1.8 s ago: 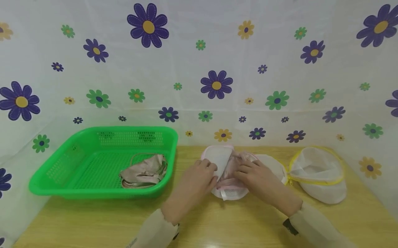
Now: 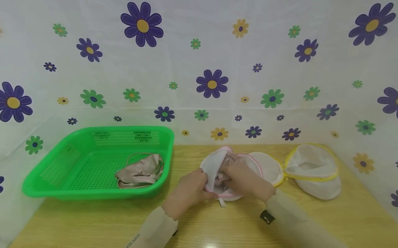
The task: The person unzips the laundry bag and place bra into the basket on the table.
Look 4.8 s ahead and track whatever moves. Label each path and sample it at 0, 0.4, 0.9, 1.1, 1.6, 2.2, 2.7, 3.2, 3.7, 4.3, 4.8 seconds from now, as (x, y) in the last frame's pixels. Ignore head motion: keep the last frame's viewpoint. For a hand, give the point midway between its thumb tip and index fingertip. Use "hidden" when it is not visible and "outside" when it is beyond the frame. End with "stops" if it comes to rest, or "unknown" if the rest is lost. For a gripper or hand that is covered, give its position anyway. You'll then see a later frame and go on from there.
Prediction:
pale pink satin bra: (225, 170) (227, 173) (231, 176) (227, 176) (228, 174) (232, 175) (232, 172) (233, 167) (231, 156) (229, 157) (227, 160)
left hand: (204, 189) (204, 191) (206, 190) (204, 191) (204, 186) (204, 182) (193, 182) (195, 180) (194, 176) (210, 180) (208, 182)
right hand: (215, 173) (222, 171) (223, 171) (218, 180) (226, 170) (233, 169) (240, 163) (239, 156) (238, 146) (230, 150) (228, 155)

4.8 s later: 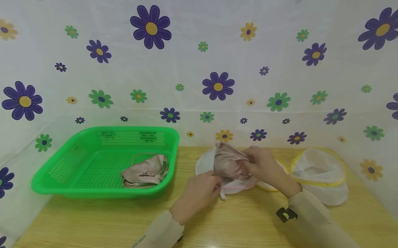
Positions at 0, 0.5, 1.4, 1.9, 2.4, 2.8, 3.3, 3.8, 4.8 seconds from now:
pale pink satin bra: (231, 162) (233, 152) (255, 128) (269, 124) (281, 121) (283, 120) (283, 121) (275, 124) (238, 123)
white mesh laundry bag with pink trim: (225, 174) (223, 172) (221, 163) (220, 162) (223, 162) stops
left hand: (212, 184) (209, 183) (210, 178) (213, 178) (180, 179) (153, 185) (131, 188) (123, 188) (123, 188)
right hand: (233, 158) (240, 148) (256, 131) (270, 129) (281, 130) (285, 129) (283, 130) (275, 132) (242, 127)

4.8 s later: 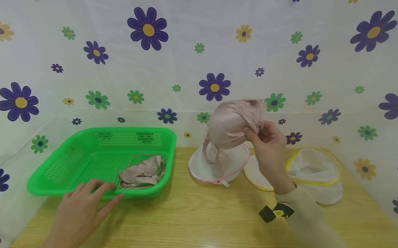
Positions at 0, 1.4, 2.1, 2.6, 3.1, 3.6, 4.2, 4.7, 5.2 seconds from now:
pale pink satin bra: (234, 123) (189, 109) (160, 142) (158, 153) (144, 162) (135, 166) (135, 162) (135, 166) hidden
right hand: (239, 127) (197, 107) (165, 136) (165, 149) (154, 160) (146, 170) (143, 174) (148, 181) unknown

